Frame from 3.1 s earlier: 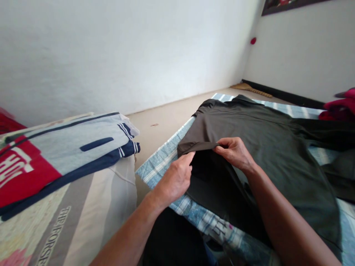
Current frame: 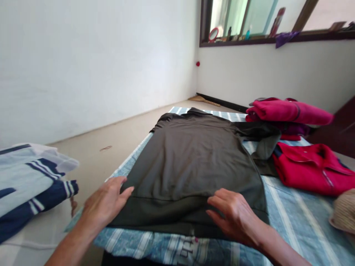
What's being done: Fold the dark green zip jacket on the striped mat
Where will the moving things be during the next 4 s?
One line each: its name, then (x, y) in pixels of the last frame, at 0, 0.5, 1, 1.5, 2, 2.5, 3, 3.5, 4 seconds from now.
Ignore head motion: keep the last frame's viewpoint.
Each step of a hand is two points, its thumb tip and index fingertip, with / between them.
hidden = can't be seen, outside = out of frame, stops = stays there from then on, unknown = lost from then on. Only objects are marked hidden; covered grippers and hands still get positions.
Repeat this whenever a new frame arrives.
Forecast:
right hand: (209, 211)/(212, 215) (258, 228)/(243, 219) (274, 240)/(253, 225) (288, 246)/(275, 246) (282, 244)/(268, 234) (231, 177)/(238, 164) (226, 168)/(234, 156) (224, 161)/(231, 152) (218, 171)/(225, 157)

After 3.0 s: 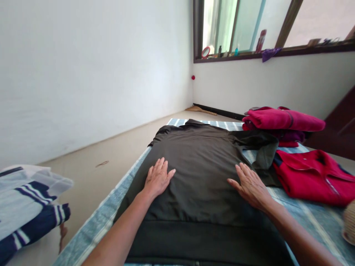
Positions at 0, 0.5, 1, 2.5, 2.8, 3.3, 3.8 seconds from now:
left hand: (172, 172)/(166, 164) (174, 173)/(168, 163) (176, 174)/(169, 164) (182, 224)/(181, 200) (182, 248)/(191, 223) (176, 257)/(186, 252) (170, 262)/(186, 256)
right hand: (229, 181)/(236, 167) (226, 173)/(233, 163) (221, 184)/(227, 169) outside/(215, 222) outside/(199, 247) (193, 262)/(192, 249) (195, 263)/(194, 262)

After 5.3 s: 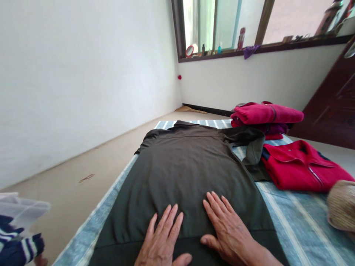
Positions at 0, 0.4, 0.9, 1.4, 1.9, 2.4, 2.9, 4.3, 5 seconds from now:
left hand: (184, 253)/(185, 218) (187, 228)/(187, 200) (185, 217)/(185, 194) (163, 164)/(155, 159) (164, 155)/(156, 152) (158, 154)/(150, 150) (197, 144)/(194, 140) (211, 145)/(208, 140) unknown
right hand: (202, 241)/(202, 203) (201, 214)/(203, 184) (213, 165)/(220, 156) (212, 152)/(218, 147) (204, 143)/(209, 138) unknown

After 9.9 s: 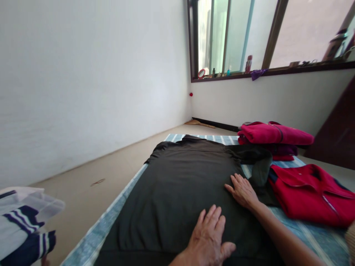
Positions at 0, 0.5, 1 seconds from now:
left hand: (235, 249)/(226, 219) outside/(175, 253) outside
right hand: (227, 186)/(232, 176) (212, 238)/(208, 228) outside

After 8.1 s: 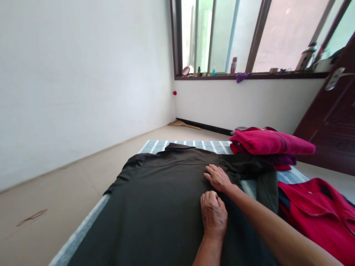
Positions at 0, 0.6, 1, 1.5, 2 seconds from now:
left hand: (215, 199)/(220, 200) (213, 197)/(218, 195) (228, 239)/(225, 223) outside outside
right hand: (205, 175)/(206, 168) (223, 197)/(225, 185) (233, 214)/(233, 198) (241, 245)/(240, 222) (240, 261)/(237, 234)

